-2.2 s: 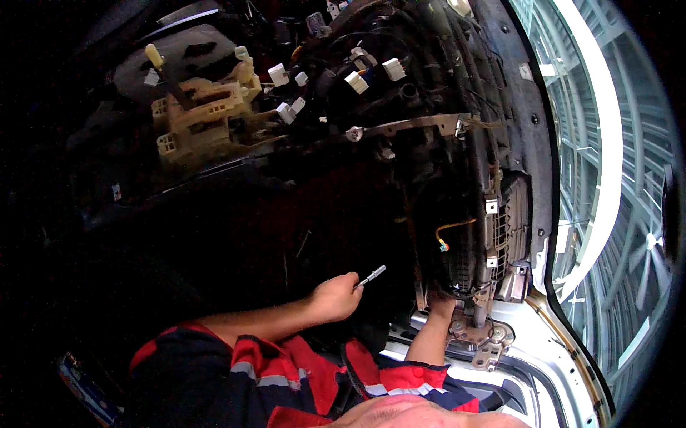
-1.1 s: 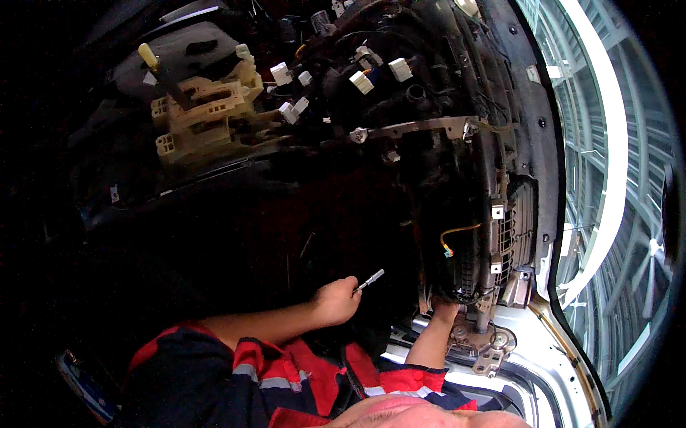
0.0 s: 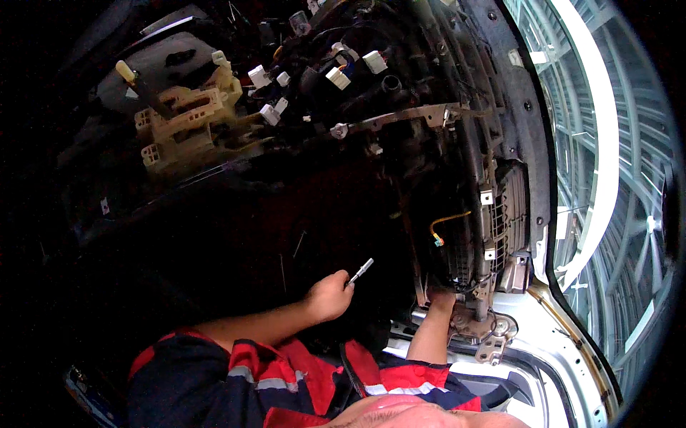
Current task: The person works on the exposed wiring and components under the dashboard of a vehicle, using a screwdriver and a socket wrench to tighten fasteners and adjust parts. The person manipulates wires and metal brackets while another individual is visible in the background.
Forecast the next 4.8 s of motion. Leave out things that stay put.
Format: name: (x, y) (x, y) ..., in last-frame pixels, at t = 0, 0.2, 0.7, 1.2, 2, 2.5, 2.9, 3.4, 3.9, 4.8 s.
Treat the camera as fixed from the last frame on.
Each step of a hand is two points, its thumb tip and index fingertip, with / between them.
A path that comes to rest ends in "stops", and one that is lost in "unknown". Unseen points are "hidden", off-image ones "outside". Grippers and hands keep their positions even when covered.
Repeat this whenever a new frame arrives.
silver socket wrench: (360, 272) (358, 272) (356, 272) (357, 273) (329, 276) (328, 273) (328, 271) (331, 271) (327, 271) (325, 268)
left hand: (352, 284)/(346, 283) (351, 285)/(343, 284) (349, 285)/(342, 285) (349, 285)/(342, 286) (345, 279)/(345, 295) (340, 278)/(337, 291) (338, 277)/(333, 288) stops

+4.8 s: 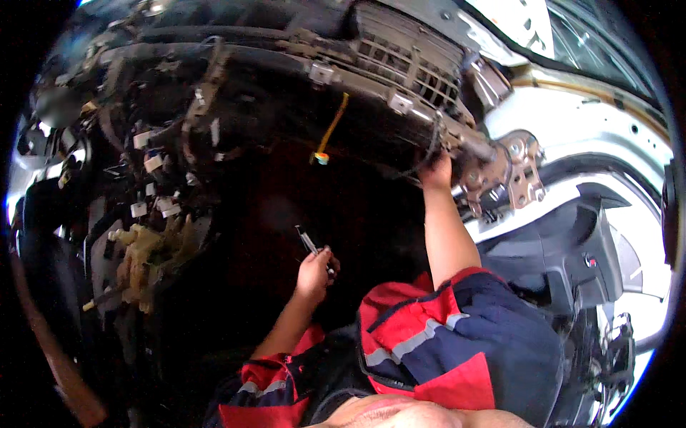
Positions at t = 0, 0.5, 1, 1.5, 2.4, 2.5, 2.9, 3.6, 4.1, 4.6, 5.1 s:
silver socket wrench: (313, 249) (322, 244) (327, 238) (326, 240) (331, 237) stops
left hand: (329, 247)/(333, 257) (339, 244)/(344, 255) (342, 241)/(346, 251) (340, 242)/(344, 252) (344, 241)/(347, 248) (344, 242)/(347, 249) stops
right hand: (444, 145)/(437, 135) (442, 143)/(432, 134) (427, 149)/(433, 135) (426, 148)/(433, 135) (432, 142)/(434, 135) (430, 143)/(433, 135) (432, 146)/(435, 136) (426, 148)/(431, 135) stops

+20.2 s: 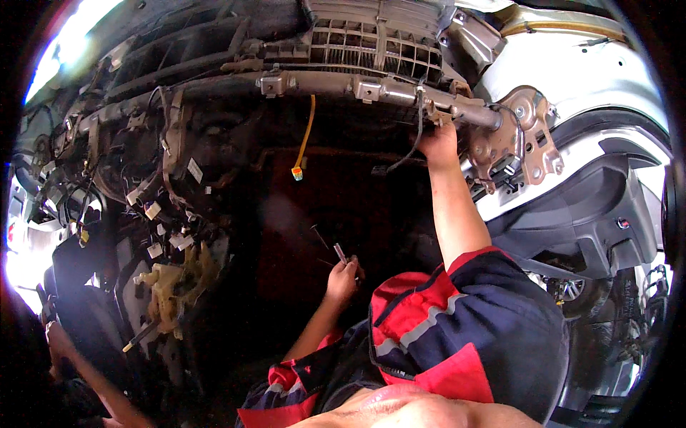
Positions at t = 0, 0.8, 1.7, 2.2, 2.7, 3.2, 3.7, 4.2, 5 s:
silver socket wrench: (343, 257) (342, 257) (344, 257) (342, 256) (339, 255) (332, 259) (338, 269) stops
left hand: (354, 255)/(359, 270) (354, 257)/(359, 268) (354, 254)/(360, 268) (352, 254)/(358, 266) (351, 255)/(357, 268) (343, 252)/(350, 263) (341, 266)/(359, 266) (344, 263)/(353, 277) (353, 264)/(358, 276)
right hand: (440, 105)/(427, 95) (438, 106)/(425, 97) (438, 108)/(427, 99) (440, 112)/(433, 102) (428, 126)/(425, 116) (417, 157)/(418, 157) (364, 285)/(367, 280) (418, 175)/(422, 165) (422, 116)/(414, 110)

